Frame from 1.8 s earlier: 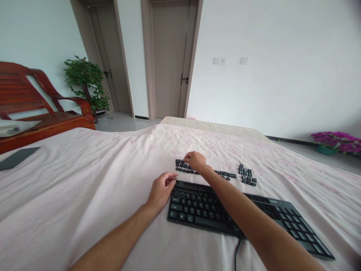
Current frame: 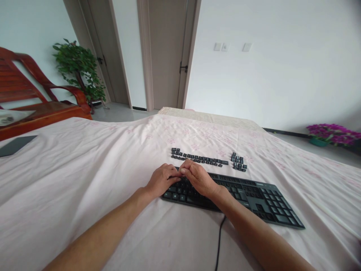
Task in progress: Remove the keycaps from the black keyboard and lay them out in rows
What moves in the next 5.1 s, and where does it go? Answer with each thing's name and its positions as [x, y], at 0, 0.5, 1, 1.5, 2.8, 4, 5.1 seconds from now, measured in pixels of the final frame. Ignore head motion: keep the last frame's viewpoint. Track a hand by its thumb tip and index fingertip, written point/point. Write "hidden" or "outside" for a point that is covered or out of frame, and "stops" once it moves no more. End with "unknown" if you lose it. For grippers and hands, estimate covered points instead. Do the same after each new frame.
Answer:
wire keycap puller: hidden [187, 173] [190, 167] [187, 172] hidden [202, 163] hidden
black keycap: hidden hidden hidden [184, 175] [182, 150] stops
left hand: [180, 179]/[183, 178] [184, 178]/[186, 178] [183, 182]/[187, 170] [183, 184]/[183, 162] [175, 169]/[179, 166] [178, 173]/[184, 170] [186, 180]/[188, 178]
right hand: [182, 169]/[181, 175] [189, 170]/[186, 176] [196, 165]/[190, 169] [186, 180]/[187, 181] [184, 149]/[186, 150] [192, 161]/[192, 167] [181, 172]/[183, 178]

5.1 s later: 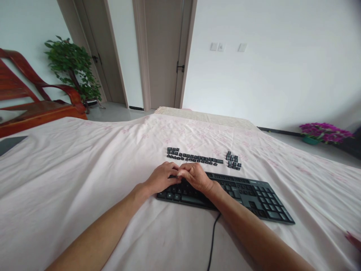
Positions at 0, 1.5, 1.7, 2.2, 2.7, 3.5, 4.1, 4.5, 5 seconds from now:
wire keycap puller: hidden [185, 166] [185, 167] hidden hidden [199, 143] [192, 171] hidden hidden
black keycap: hidden [179, 169] [179, 169] [185, 149] [181, 150] stops
left hand: [181, 179]/[183, 177] [179, 173]/[177, 160] [179, 173]/[176, 160] [171, 165]/[172, 156] [170, 164]/[172, 157] [171, 165]/[175, 161] [181, 175]/[186, 175] [184, 178]/[186, 180] [183, 179]/[182, 179]
right hand: [175, 171]/[177, 178] [183, 166]/[182, 166] [181, 169]/[182, 170] [189, 149]/[188, 150] [184, 150]/[184, 150] [194, 140]/[190, 150] [189, 169]/[190, 174] [184, 178]/[185, 181] [178, 175]/[183, 180]

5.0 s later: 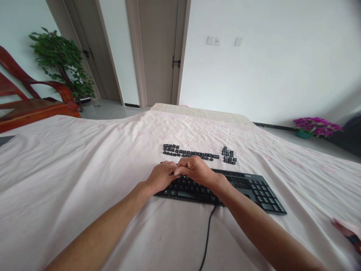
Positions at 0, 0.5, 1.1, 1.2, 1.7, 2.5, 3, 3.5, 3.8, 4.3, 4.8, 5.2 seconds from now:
wire keycap puller: hidden hidden hidden [187, 171] [188, 160] hidden hidden hidden [189, 139] [201, 156] [196, 166] [196, 167]
black keycap: hidden hidden hidden hidden [180, 166] [184, 146] stops
left hand: [179, 174]/[178, 175] [181, 176]/[180, 175] [184, 175]/[185, 177] [184, 177]/[186, 175] [178, 169]/[179, 157] [172, 165]/[175, 155] [173, 165]/[177, 158] [172, 165]/[178, 160] [173, 165]/[178, 161] [177, 170]/[181, 167] [180, 174]/[187, 171] [184, 176]/[184, 177]
right hand: [173, 171]/[178, 176] [178, 168]/[180, 174] [185, 166]/[186, 175] [190, 163]/[188, 173] [184, 163]/[184, 167] [187, 146]/[188, 147] [184, 147]/[184, 147] [185, 148]/[185, 147] [187, 139]/[187, 146] [193, 154]/[192, 159] [192, 163]/[191, 171] [184, 170]/[185, 176]

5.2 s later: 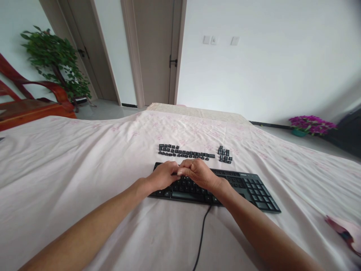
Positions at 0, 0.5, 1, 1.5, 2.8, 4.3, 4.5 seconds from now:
black keycap: hidden hidden hidden [181, 169] [181, 147] stops
left hand: [179, 176]/[179, 177] [186, 177]/[183, 179] [186, 178]/[188, 176] [181, 172]/[181, 156] [179, 172]/[183, 169] [183, 176]/[186, 173] [185, 177]/[187, 178]
right hand: [177, 170]/[179, 176] [185, 166]/[185, 177] [196, 166]/[191, 176] [184, 163]/[184, 166] [184, 147]/[183, 147] [192, 159]/[186, 170] [188, 165]/[185, 176]

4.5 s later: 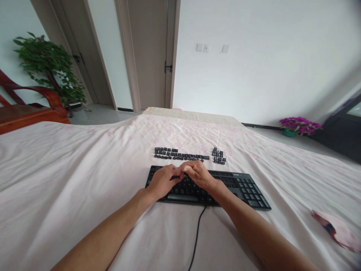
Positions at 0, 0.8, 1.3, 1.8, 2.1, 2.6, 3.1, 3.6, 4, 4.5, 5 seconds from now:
wire keycap puller: [188, 169] [191, 170] [193, 172] [186, 161] [184, 168] hidden hidden hidden [196, 144] [195, 168] [199, 169]
black keycap: hidden hidden hidden [179, 168] [179, 171] [185, 153] [180, 150] stops
left hand: [180, 179]/[182, 180] [186, 176]/[184, 182] [186, 180]/[187, 180] [179, 173]/[179, 158] [179, 174]/[178, 156] [175, 172]/[178, 162] [174, 171]/[176, 167] [174, 171]/[176, 167] [174, 173]/[176, 168] [182, 179]/[187, 175] [188, 181]/[186, 181]
right hand: [182, 166]/[180, 178] [188, 167]/[184, 181] [195, 164]/[188, 178] [183, 165]/[181, 167] [182, 171]/[181, 172] [188, 153]/[187, 153] [183, 149]/[184, 149] [182, 149]/[183, 149] [191, 141]/[188, 149] [191, 164]/[188, 172] [187, 170]/[186, 180]

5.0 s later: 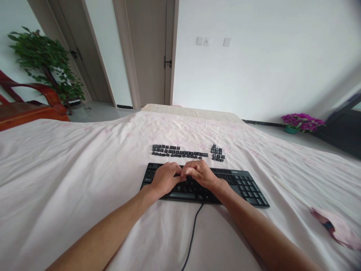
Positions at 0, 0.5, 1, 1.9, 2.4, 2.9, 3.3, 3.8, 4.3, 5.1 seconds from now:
wire keycap puller: [196, 166] [199, 167] [190, 160] hidden hidden [196, 146] [201, 166] hidden hidden [194, 162]
left hand: [185, 178]/[183, 179] [189, 176]/[189, 178] [181, 173]/[183, 159] [179, 171]/[184, 167] [178, 170]/[184, 168] [179, 171]/[183, 168] [184, 177]/[187, 174] [189, 181]/[189, 180] [194, 175]/[192, 180] [186, 173]/[188, 161]
right hand: [183, 168]/[183, 178] [193, 164]/[191, 178] [191, 159]/[186, 161] [186, 147]/[186, 147] [185, 148]/[186, 148] [194, 136]/[190, 146] [198, 158]/[195, 168] [188, 171]/[190, 180] [196, 169]/[195, 181] [195, 160]/[189, 162]

